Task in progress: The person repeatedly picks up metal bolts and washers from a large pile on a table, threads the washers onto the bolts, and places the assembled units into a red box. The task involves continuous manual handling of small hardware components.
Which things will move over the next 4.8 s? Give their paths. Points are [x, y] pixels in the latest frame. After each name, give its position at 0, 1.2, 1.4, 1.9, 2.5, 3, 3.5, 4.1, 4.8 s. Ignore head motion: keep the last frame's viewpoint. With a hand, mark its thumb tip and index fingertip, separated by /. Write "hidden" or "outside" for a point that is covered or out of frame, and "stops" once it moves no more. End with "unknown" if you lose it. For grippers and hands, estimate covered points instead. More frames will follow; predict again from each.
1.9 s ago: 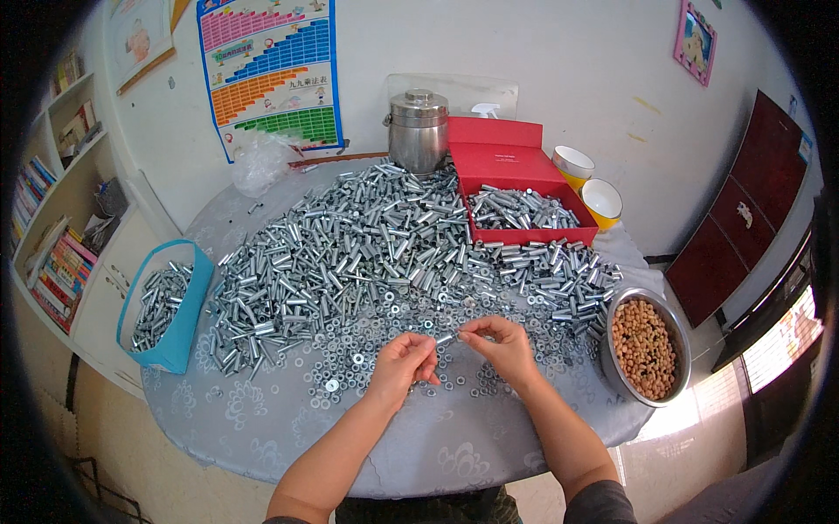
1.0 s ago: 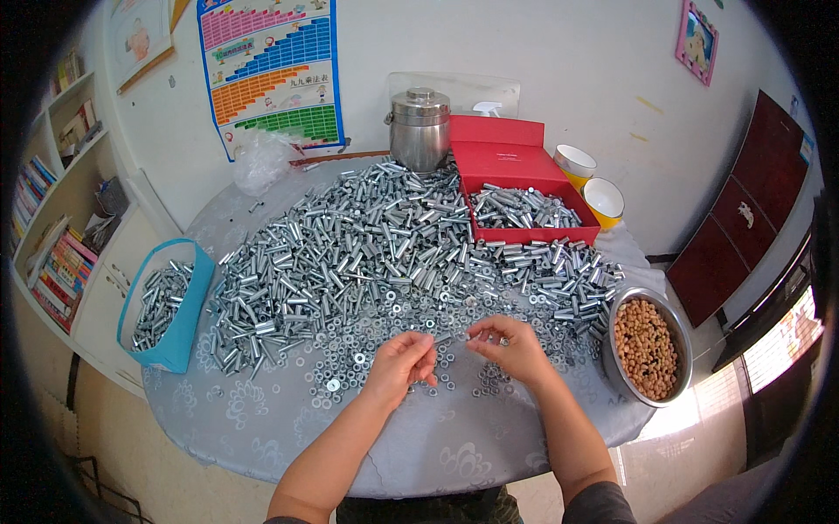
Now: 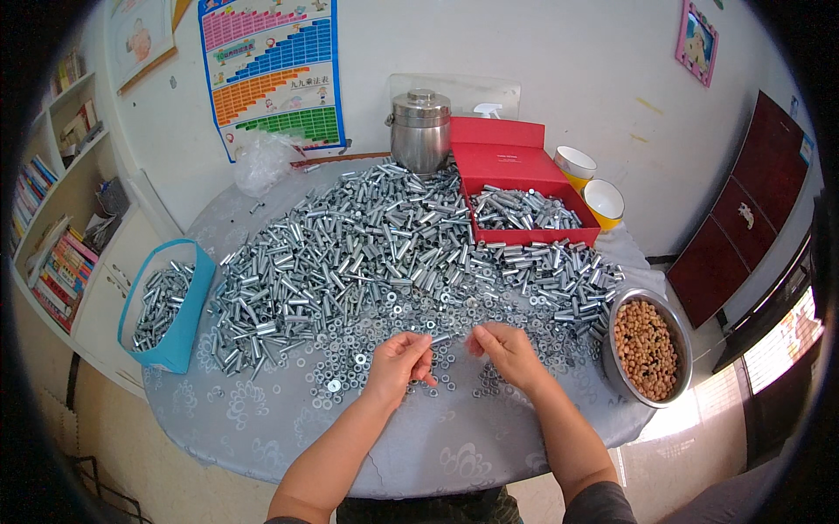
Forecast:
silver bolt with sleeve: [442, 338] [449, 345] [455, 349] [478, 334] [505, 290] [521, 212] hidden hidden hidden
silver bolt: hidden hidden hidden hidden [355, 302] [386, 316] [391, 323] [438, 331] [442, 342]
silver metal sleeve: hidden hidden hidden hidden hidden hidden [566, 296] [523, 295] [452, 335]
left hand: [427, 337]/[428, 349] [437, 347]/[441, 348] [442, 351]/[446, 347] [343, 313]/[338, 303] [342, 310]/[345, 304] [375, 313]/[375, 305] [388, 314]/[391, 304] [437, 340]/[444, 323] [438, 342]/[448, 335]
right hand: [476, 334]/[465, 337] [462, 347]/[461, 349] [460, 353]/[457, 349] [473, 336]/[473, 334] [515, 292]/[514, 292] [521, 226]/[522, 213] [564, 300]/[565, 290] [522, 303]/[528, 293] [457, 343]/[455, 329]

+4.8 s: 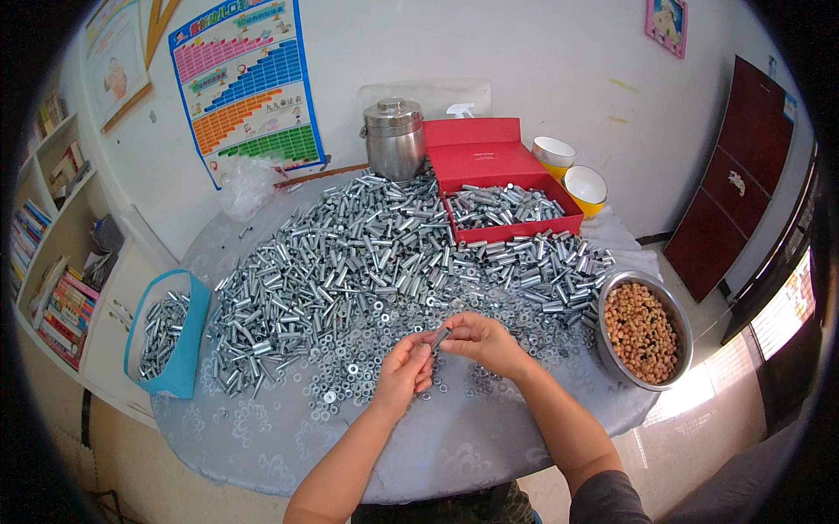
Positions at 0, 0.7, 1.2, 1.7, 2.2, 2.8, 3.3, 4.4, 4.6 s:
right hand: [444, 345]/[442, 331] [482, 347]/[485, 338] [467, 352]/[473, 342] [443, 353]/[441, 345] [480, 331]/[480, 323] [466, 343]/[467, 335] [443, 356]/[441, 346] stops

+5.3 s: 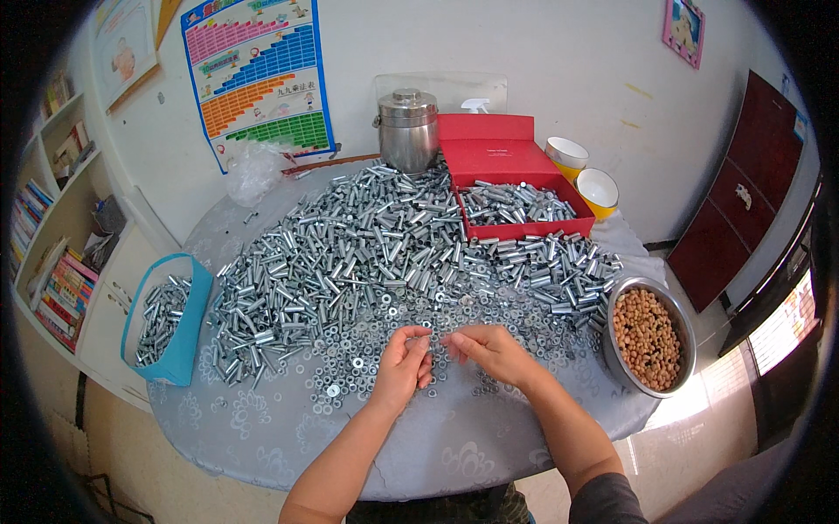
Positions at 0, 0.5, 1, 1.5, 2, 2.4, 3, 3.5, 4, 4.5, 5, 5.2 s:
silver bolt: [435, 343] [436, 351] [511, 243] hidden hidden hidden hidden hidden hidden hidden hidden hidden
silver metal sleeve: [437, 343] [438, 351] [511, 243] hidden hidden hidden hidden hidden hidden hidden hidden hidden
silver bolt: hidden hidden hidden hidden hidden hidden [370, 296] [404, 323] [409, 330] stops
silver metal sleeve: hidden hidden hidden hidden hidden [515, 288] [494, 290] [467, 318] stops
silver metal sleeve: hidden hidden hidden hidden hidden hidden hidden hidden hidden hidden [479, 311] [450, 328]
left hand: [425, 340]/[429, 335] [431, 344]/[434, 337] [405, 330]/[405, 321] [396, 327]/[397, 322] [387, 323]/[389, 321] [355, 311]/[350, 308] [373, 301]/[363, 302] [405, 325]/[402, 309] [409, 330]/[407, 316] [414, 333]/[413, 316] stops
right hand: [456, 337]/[450, 342] [446, 353]/[444, 342] [522, 248]/[518, 249] [541, 286]/[536, 283] [532, 299]/[536, 295] [512, 292]/[515, 285] [499, 297]/[495, 278] [498, 302]/[494, 294] [547, 298]/[550, 292] [540, 298]/[543, 288] [482, 321]/[480, 300] [458, 337]/[452, 320]

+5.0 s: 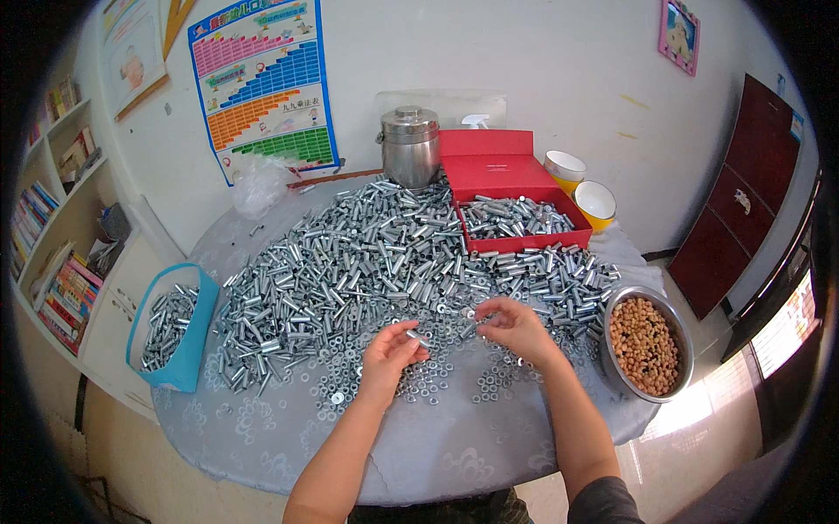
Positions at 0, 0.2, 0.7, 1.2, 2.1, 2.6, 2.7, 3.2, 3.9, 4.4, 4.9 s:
silver bolt: [417, 338] [418, 339] [441, 356] [426, 343] stops
silver metal sleeve: [480, 321] [451, 337] [450, 346] [426, 343] stops
left hand: [415, 341]/[416, 325] [416, 340]/[418, 329] [444, 364]/[440, 349] [426, 346]/[423, 326] [421, 343]/[416, 339] [418, 341]/[418, 343] stops
right hand: [482, 331]/[481, 311] [459, 346]/[453, 330] [451, 343]/[450, 326] [492, 343]/[494, 334] [470, 350]/[469, 341] [453, 344]/[451, 336] [453, 343]/[450, 333] [455, 343]/[450, 333] [462, 334]/[463, 328] [451, 348]/[447, 336] [456, 369]/[452, 356]

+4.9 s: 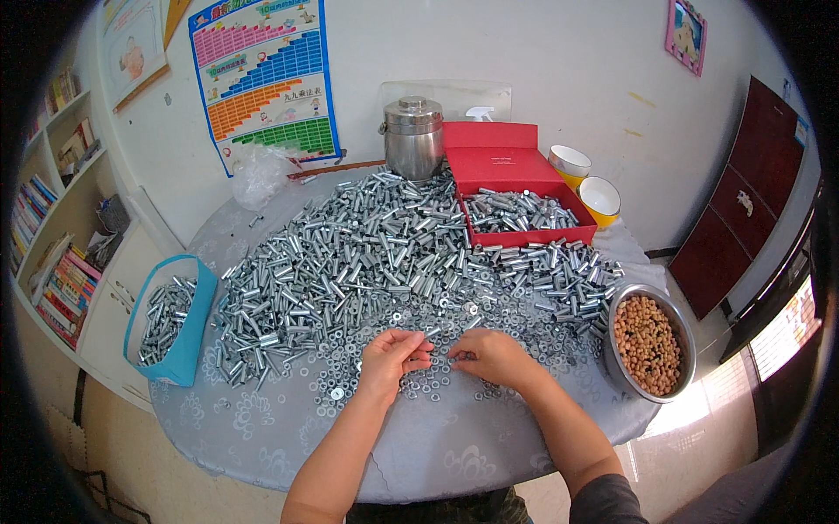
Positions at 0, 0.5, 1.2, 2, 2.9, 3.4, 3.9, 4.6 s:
silver metal sleeve: [473, 324] hidden hidden hidden [473, 323] [467, 326] [464, 324] [450, 319]
left hand: [416, 335]/[417, 338] [420, 338]/[421, 341] [416, 333]/[416, 340] [426, 341]/[427, 340] [405, 329]/[407, 328] [356, 305]/[360, 300] [369, 292]/[368, 285] [410, 327]/[414, 327]
right hand: [458, 365]/[455, 352] [459, 339]/[458, 327] [467, 324]/[459, 338] [457, 335]/[448, 337] [484, 323]/[478, 315] [475, 332]/[476, 322] [472, 329]/[471, 317] [453, 330]/[460, 312]

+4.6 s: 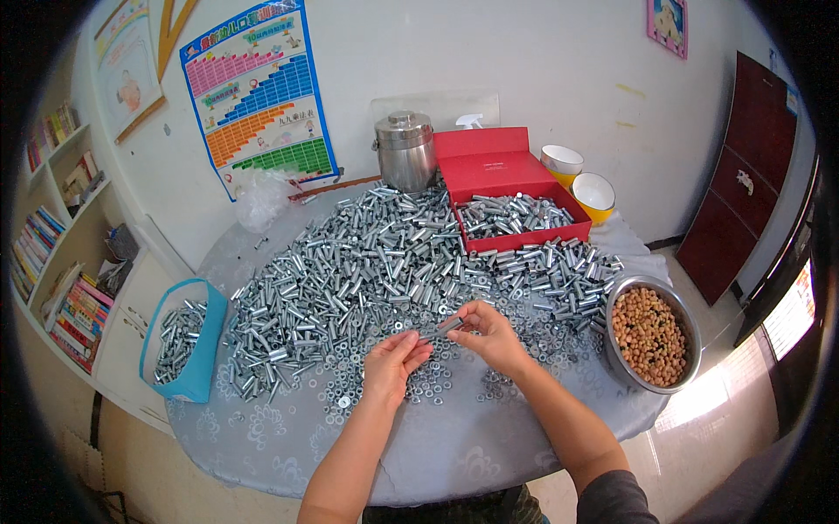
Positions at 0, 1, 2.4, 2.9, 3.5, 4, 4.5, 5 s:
silver metal sleeve: [448, 325] [403, 325] [418, 334] [424, 336] [436, 344] [426, 339] [424, 334] [432, 340]
silver bolt: [427, 337] [400, 327] [416, 335] [422, 337] [435, 344] [424, 339] [423, 335] [431, 340]
left hand: [411, 335]/[416, 334] [392, 327]/[399, 326] [405, 335]/[415, 336] [408, 336]/[417, 338] [419, 342]/[428, 346] [412, 339]/[423, 342] [406, 335]/[417, 339] [414, 338]/[421, 342]
right hand: [452, 334]/[458, 317] [436, 360]/[429, 349] [449, 359]/[445, 351] [454, 348]/[456, 343] [453, 334]/[450, 335] [445, 379]/[445, 365] [453, 339]/[452, 325] [452, 343]/[450, 328]

